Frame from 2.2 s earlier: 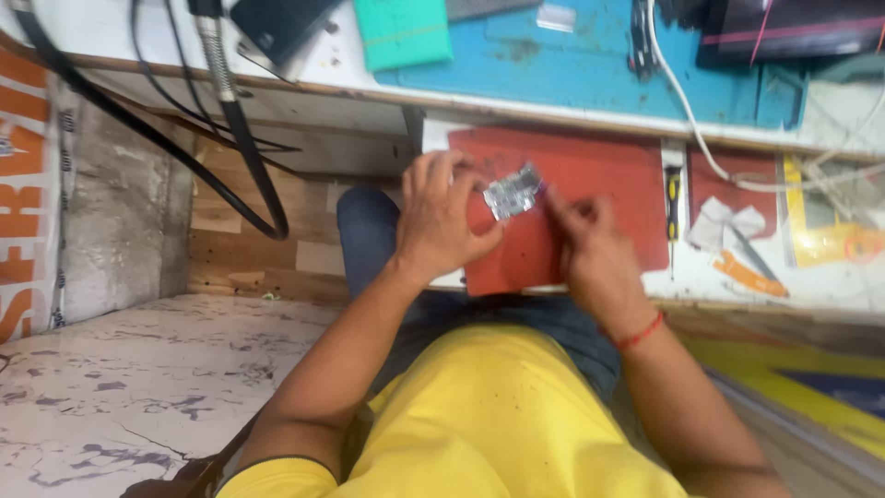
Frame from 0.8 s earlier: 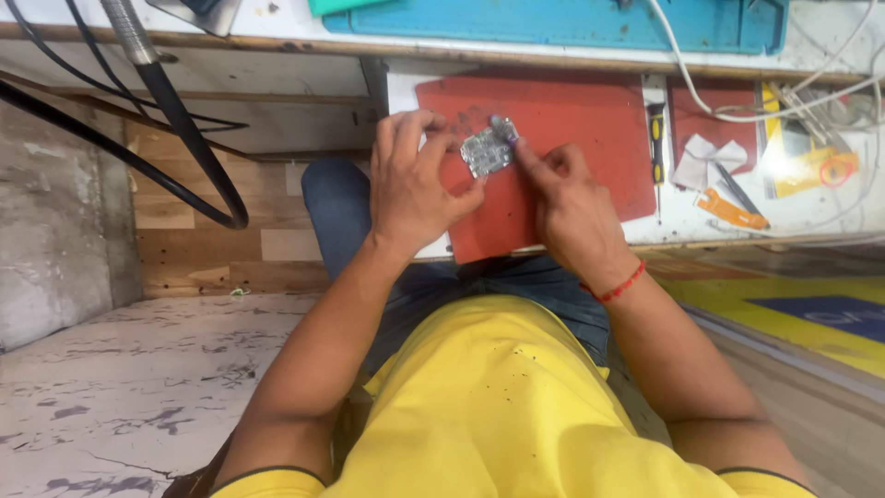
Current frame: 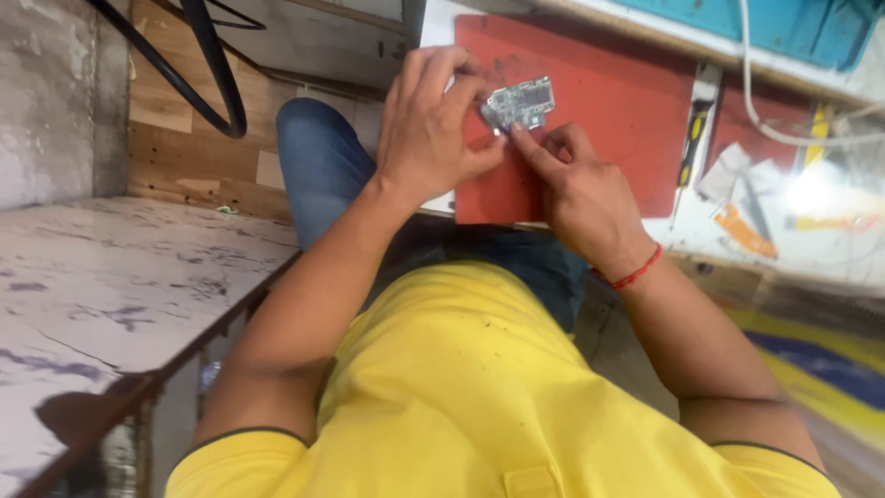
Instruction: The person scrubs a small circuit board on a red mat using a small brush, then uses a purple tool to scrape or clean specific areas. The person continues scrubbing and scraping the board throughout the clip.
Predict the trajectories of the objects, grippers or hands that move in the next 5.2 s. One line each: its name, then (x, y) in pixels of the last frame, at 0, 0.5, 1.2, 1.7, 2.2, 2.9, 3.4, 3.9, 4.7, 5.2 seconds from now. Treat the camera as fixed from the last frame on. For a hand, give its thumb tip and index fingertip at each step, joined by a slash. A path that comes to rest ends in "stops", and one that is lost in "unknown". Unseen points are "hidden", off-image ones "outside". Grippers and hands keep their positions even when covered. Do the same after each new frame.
small purple-handled brush: (507, 129) (512, 121) (545, 101) (537, 122) (524, 129) (495, 124) (523, 103) (546, 106) (547, 101) (540, 121)
left hand: (496, 141)/(483, 97) (484, 147)/(468, 93) (503, 141)/(484, 88) (501, 146)/(483, 92) (506, 134)/(494, 66) (477, 142)/(469, 84) (476, 145)/(470, 92) (498, 146)/(488, 89) (513, 148)/(506, 88) (513, 145)/(500, 94)
right hand: (564, 180)/(521, 134) (567, 171)/(523, 123) (580, 166)/(553, 110) (575, 167)/(540, 109) (569, 181)/(538, 125) (555, 167)/(505, 127) (567, 157)/(529, 110) (569, 151)/(549, 105) (587, 173)/(549, 123) (577, 163)/(545, 114)

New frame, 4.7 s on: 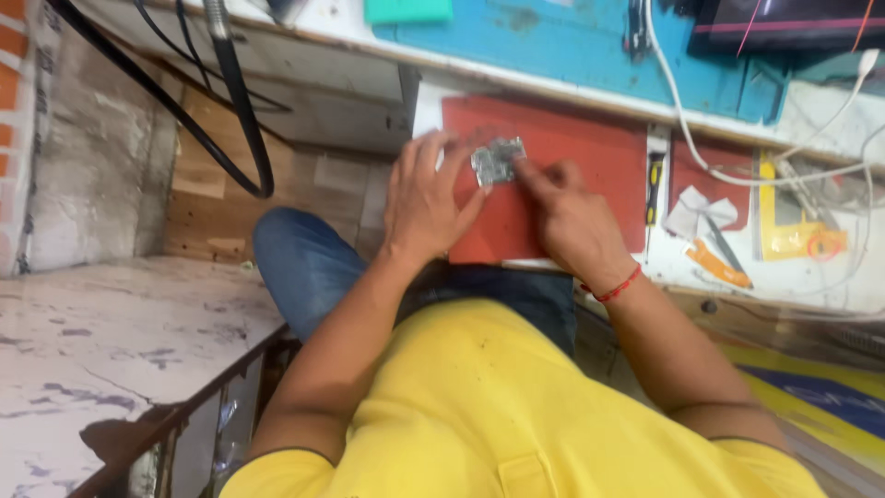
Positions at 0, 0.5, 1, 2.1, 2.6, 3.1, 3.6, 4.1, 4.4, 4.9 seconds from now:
small purple-handled brush: (513, 159) (507, 176) (492, 172) (523, 144) (527, 150) (531, 150) (515, 151) (492, 186) (504, 178) (518, 168)
right hand: (554, 217)/(517, 177) (542, 210)/(511, 171) (542, 208)/(509, 165) (552, 207)/(524, 165) (556, 209)/(524, 172) (564, 204)/(537, 157) (548, 212)/(515, 168) (537, 215)/(503, 176) (546, 214)/(517, 174) (545, 203)/(519, 158)

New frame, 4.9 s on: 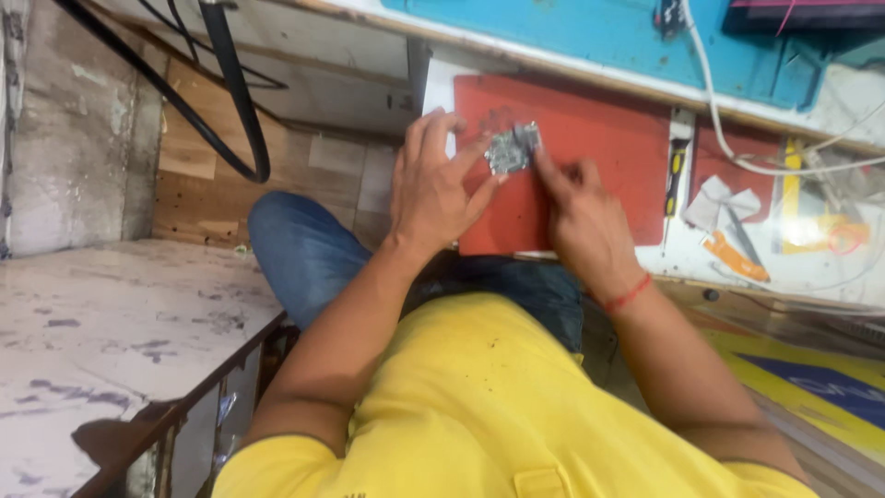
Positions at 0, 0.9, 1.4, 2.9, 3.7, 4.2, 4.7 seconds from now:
small purple-handled brush: (532, 149) (539, 133) (527, 118) (526, 142) (508, 178) (508, 179) (516, 177)
left hand: (494, 177)/(488, 131) (493, 177)/(483, 134) (497, 181)/(486, 127) (500, 183)/(479, 144) (497, 181)/(477, 134) (500, 174)/(490, 113) (495, 186)/(474, 142)
right hand: (562, 187)/(534, 138) (570, 198)/(538, 151) (565, 192)/(528, 148) (558, 195)/(526, 151) (562, 204)/(525, 162) (564, 192)/(521, 146) (559, 200)/(527, 154)

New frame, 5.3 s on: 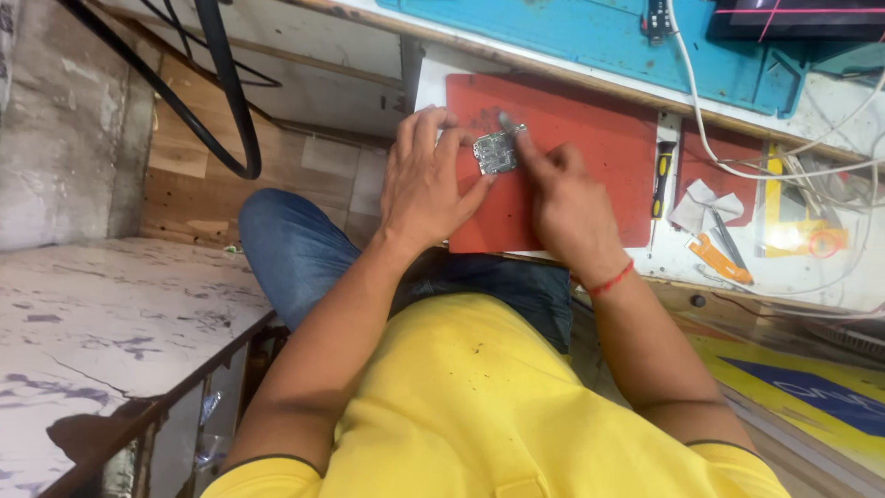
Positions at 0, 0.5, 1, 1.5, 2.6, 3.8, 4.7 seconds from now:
small purple-handled brush: (516, 131) (511, 145) (494, 151) (501, 151) (524, 145) (524, 146) (519, 156)
right hand: (546, 190)/(518, 145) (543, 188)/(516, 144) (534, 208)/(504, 164) (539, 204)/(508, 161) (559, 203)/(528, 159) (565, 196)/(533, 154) (554, 201)/(526, 156)

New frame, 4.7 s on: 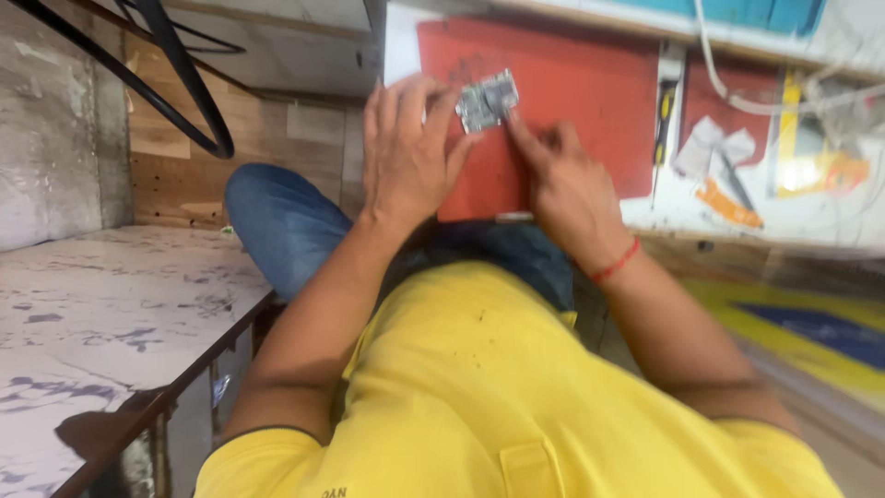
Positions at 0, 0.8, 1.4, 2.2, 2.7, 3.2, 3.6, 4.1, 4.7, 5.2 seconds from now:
small purple-handled brush: (506, 111) (511, 83) (514, 105) (524, 95) (516, 122) (519, 111) (507, 131) (522, 122) (510, 111) (505, 119)
left hand: (482, 139)/(461, 91) (487, 141)/(468, 91) (482, 139)/(459, 88) (476, 157)/(460, 107) (480, 158)/(470, 99) (484, 162)/(470, 112) (483, 162)/(466, 117) (485, 159)/(471, 105) (485, 143)/(467, 97) (481, 139)/(462, 92)
right hand: (547, 157)/(514, 110) (552, 159)/(522, 111) (550, 156)/(507, 107) (555, 156)/(523, 115) (546, 173)/(513, 124) (549, 176)/(518, 130) (544, 167)/(516, 125) (544, 178)/(521, 129) (550, 154)/(516, 105) (548, 151)/(514, 105)

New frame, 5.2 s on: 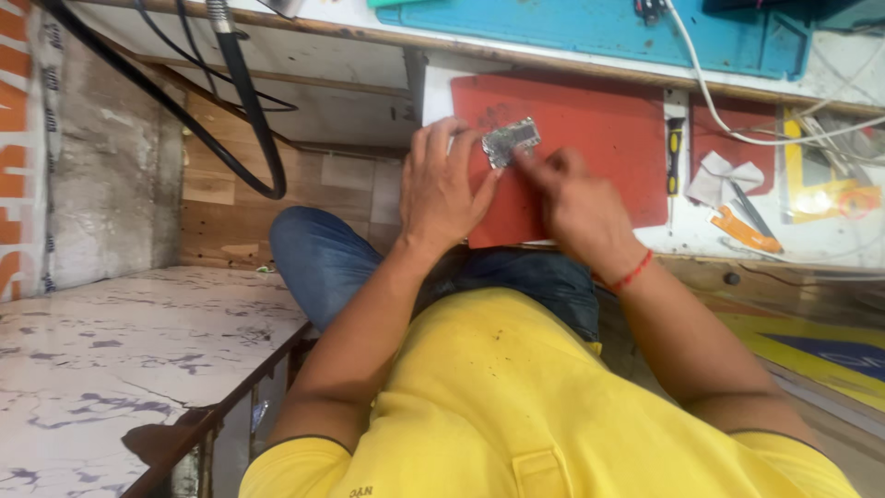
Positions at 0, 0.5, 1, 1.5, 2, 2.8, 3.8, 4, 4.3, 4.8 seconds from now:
small purple-handled brush: (516, 152) (510, 158) (527, 148) (519, 135) (532, 141) (524, 145) (524, 131) (528, 154) (528, 147) (516, 132)
right hand: (557, 180)/(524, 140) (558, 189)/(523, 144) (560, 184)/(527, 133) (561, 185)/(531, 141) (567, 190)/(541, 143) (563, 186)/(531, 145) (559, 180)/(529, 137) (556, 179)/(529, 137) (559, 175)/(530, 135) (549, 182)/(515, 140)

